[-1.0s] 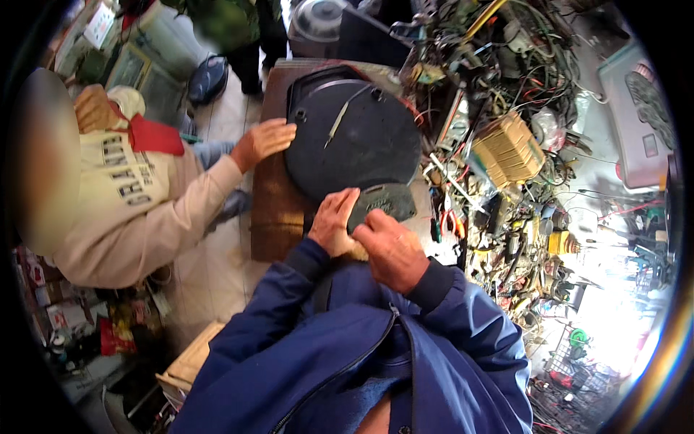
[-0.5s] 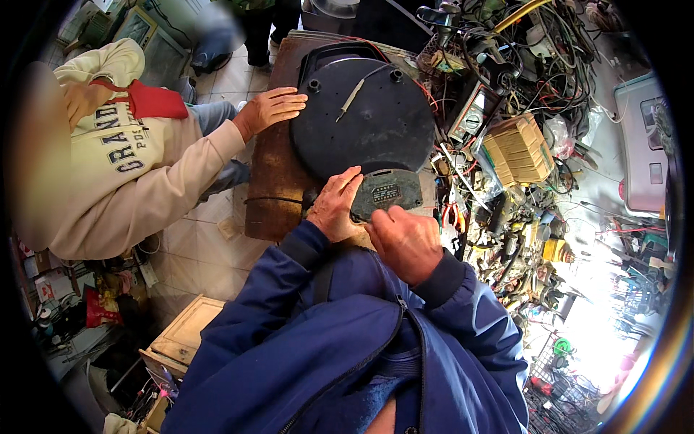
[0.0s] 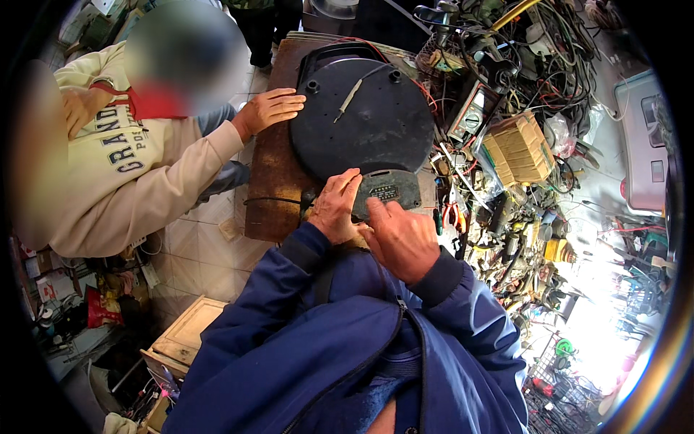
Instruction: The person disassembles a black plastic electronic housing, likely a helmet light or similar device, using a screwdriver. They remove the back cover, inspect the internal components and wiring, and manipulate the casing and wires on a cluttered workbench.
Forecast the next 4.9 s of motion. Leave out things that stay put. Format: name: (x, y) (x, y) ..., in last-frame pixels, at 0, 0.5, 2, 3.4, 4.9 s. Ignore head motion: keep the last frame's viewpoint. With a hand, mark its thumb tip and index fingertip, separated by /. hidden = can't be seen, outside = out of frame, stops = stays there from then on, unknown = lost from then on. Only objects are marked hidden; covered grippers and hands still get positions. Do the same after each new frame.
black plastic cover plate with label: (387, 192) (388, 193) (394, 214) (391, 139) (314, 34)
red-handled screwdriver: hidden (430, 223) (452, 212) stops
left hand: (362, 218)/(361, 174) (366, 220)/(368, 175) (367, 242)/(368, 193) (355, 164)/(361, 112) (296, 58)/(283, 25)
right hand: (373, 231)/(375, 226) (439, 235)/(436, 228) (420, 217)/(418, 212) (397, 260)/(396, 256) (414, 183)/(421, 181)

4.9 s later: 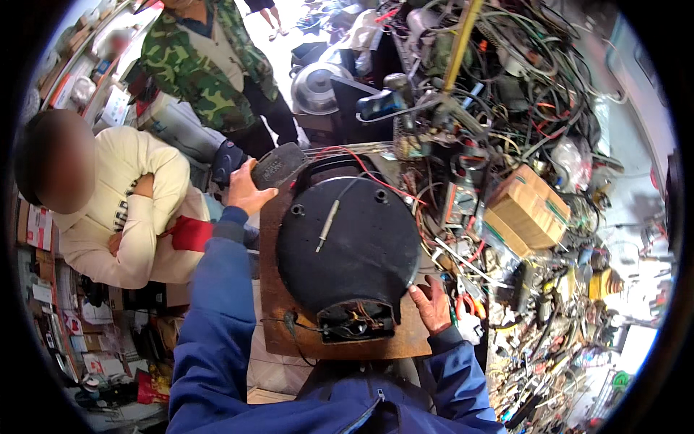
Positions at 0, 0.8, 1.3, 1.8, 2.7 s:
round black electric griddle: (348, 246) (363, 260) (373, 268) (377, 278) (379, 296)
black plastic cover plate with label: (278, 166) (306, 161) (322, 182) (321, 193) hidden
left hand: (273, 190)/(253, 160) (300, 185)/(287, 154) (311, 203)/(305, 172) (286, 240)/(280, 248) (344, 364)/(333, 350)
right hand: (411, 289)/(427, 278) (426, 308)/(435, 292) (428, 317)/(438, 297) (429, 311)/(434, 297) (419, 362)/(418, 355)

